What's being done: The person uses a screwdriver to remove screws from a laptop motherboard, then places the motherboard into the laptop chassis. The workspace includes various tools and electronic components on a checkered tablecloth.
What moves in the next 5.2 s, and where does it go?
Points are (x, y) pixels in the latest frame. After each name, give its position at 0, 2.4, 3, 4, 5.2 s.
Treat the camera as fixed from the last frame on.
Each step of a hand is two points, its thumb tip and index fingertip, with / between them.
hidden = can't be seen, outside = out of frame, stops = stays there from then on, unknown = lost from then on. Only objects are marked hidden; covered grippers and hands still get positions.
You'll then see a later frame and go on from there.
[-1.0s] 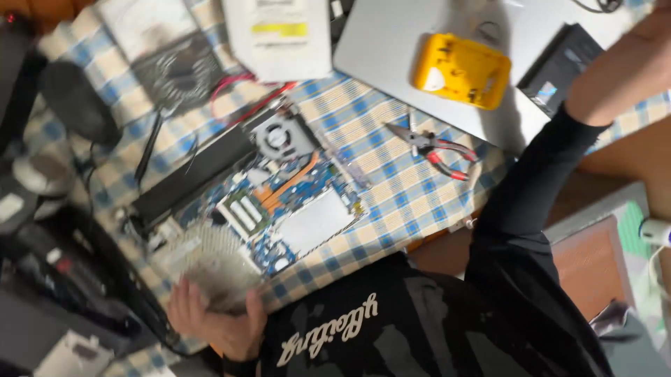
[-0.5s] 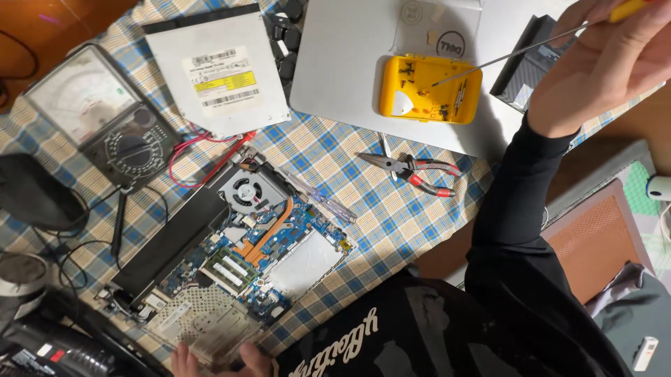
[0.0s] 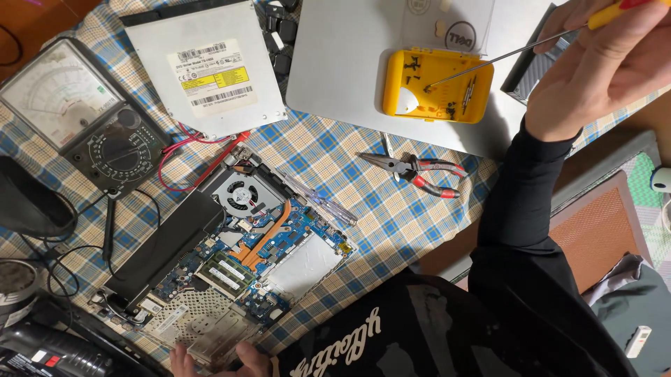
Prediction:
long screwdriver with yellow and red handle: (575, 29) hidden (341, 107) (325, 122) (323, 142)
left hand: (232, 340)/(179, 354) (262, 267)/(154, 246) (252, 275)/(161, 240) (286, 246)/(252, 212) (283, 245)/(250, 203)
right hand: (641, 24)/(597, 10) (519, 17)/(491, 1) (374, 101)/(393, 58) (347, 109)/(351, 68) (343, 128)/(347, 90)

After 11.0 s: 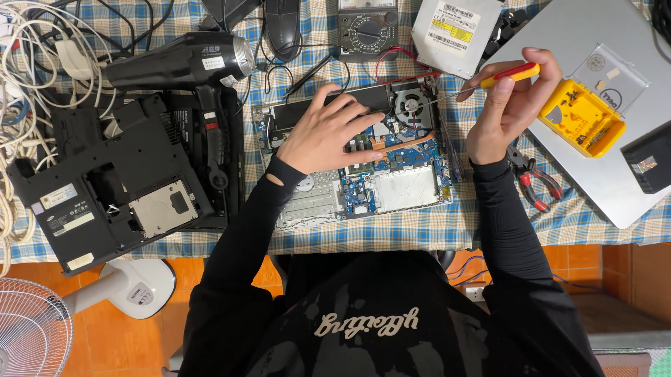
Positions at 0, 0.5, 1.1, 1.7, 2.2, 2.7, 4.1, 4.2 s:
long screwdriver with yellow and red handle: (479, 85) (482, 87) (500, 79) (499, 77) (500, 75) (499, 74) (486, 81) (486, 82)
right hand: (508, 78)/(524, 57) (511, 81)/(529, 61) (532, 72)/(546, 49) (539, 68)/(547, 44) (534, 63)/(545, 42) (532, 63)/(544, 40) (513, 70)/(529, 51) (512, 70)/(528, 52)

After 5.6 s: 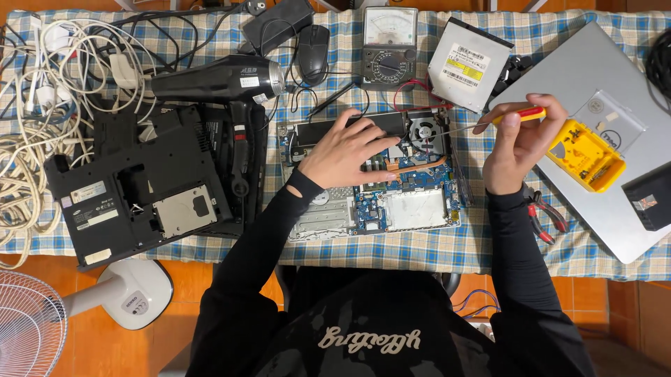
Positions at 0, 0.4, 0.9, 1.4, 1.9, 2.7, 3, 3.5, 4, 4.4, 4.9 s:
long screwdriver with yellow and red handle: (494, 121) (487, 126) (469, 124) (437, 108) (448, 106) (450, 106) (456, 104) (446, 112) (435, 119) (435, 120) (437, 126)
right hand: (512, 114)/(528, 104) (495, 124)/(516, 111) (467, 125)/(486, 105) (434, 113)/(434, 92) (449, 110)/(447, 86) (455, 115)/(446, 93) (448, 114)/(447, 96) (437, 122)/(435, 104) (436, 125)/(433, 110) stops

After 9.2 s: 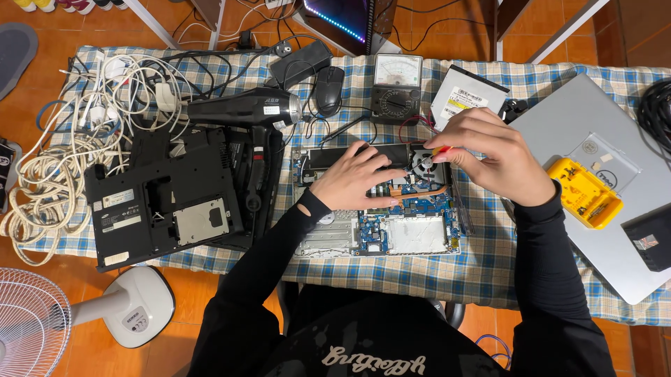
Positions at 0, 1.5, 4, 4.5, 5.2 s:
long screwdriver with yellow and red handle: (435, 153) (530, 121) hidden hidden (636, 195)
left hand: (395, 205)/(402, 173) (396, 209)/(404, 175) (346, 247)/(331, 216) (346, 248)/(332, 216) (344, 238)/(327, 212)
right hand: (437, 160)/(431, 143) (545, 124)/(581, 84) unknown

